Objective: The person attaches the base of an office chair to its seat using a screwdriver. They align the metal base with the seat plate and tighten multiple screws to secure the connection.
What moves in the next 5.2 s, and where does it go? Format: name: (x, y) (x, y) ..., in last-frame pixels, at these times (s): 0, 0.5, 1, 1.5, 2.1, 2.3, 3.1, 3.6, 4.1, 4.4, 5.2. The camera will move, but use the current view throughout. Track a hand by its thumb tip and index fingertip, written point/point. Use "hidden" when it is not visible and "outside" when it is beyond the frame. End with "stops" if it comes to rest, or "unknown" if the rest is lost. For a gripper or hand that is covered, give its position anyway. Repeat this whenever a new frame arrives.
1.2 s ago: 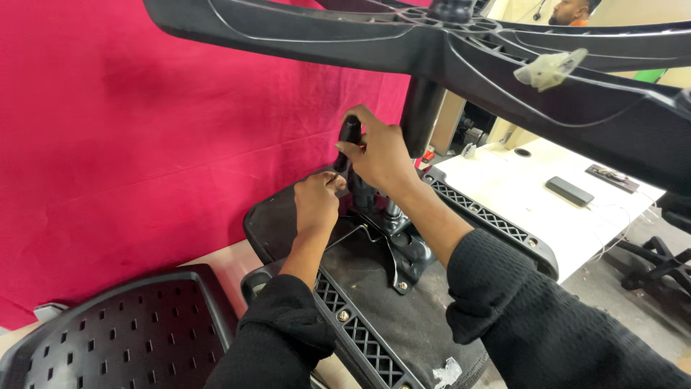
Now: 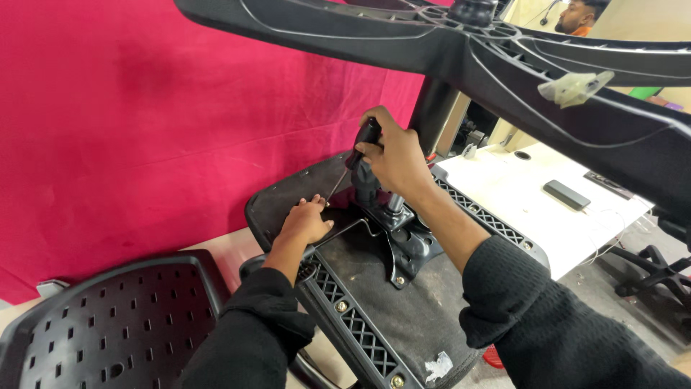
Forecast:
black-handled screwdriver: (354, 158) (350, 148) (346, 151) (339, 143) (343, 145) (334, 141) (335, 143) (328, 142) (330, 141) (330, 140) (337, 145)
left hand: (332, 224)/(323, 197) (334, 197)/(327, 194) (339, 178)/(333, 181) (333, 179)/(332, 179) (334, 179)/(332, 180) (332, 178)/(330, 183) (323, 179)/(327, 177) (326, 183)/(325, 181) (326, 186)/(328, 180) (326, 184)/(327, 178) (333, 185)/(329, 183)
right hand: (358, 149)/(365, 124) (349, 132)/(357, 107) (344, 136)/(360, 110) (333, 129)/(338, 103) (337, 135)/(356, 104) (326, 129)/(339, 93) (330, 132)/(341, 103) (317, 128)/(322, 96) (327, 133)/(323, 102) (326, 132)/(326, 102) (331, 131)/(343, 103)

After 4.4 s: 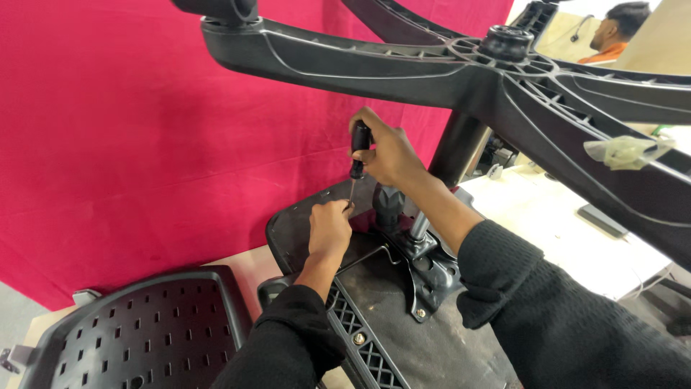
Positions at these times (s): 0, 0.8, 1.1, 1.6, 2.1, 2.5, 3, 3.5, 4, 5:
left hand: (350, 208)/(351, 202) (357, 209)/(352, 207) (356, 206)/(349, 213) (359, 206)/(353, 210) (352, 215)/(351, 215) (352, 215)/(352, 212) (343, 230)/(333, 213) (349, 237)/(340, 214) stops
right hand: (353, 159)/(355, 129) (358, 158)/(371, 131) (355, 160)/(356, 125) (361, 159)/(371, 133) (350, 149)/(351, 123) (354, 154)/(360, 127) (360, 150)/(369, 126) (369, 153)/(370, 130) (364, 149)/(372, 126) (338, 156)/(346, 130)

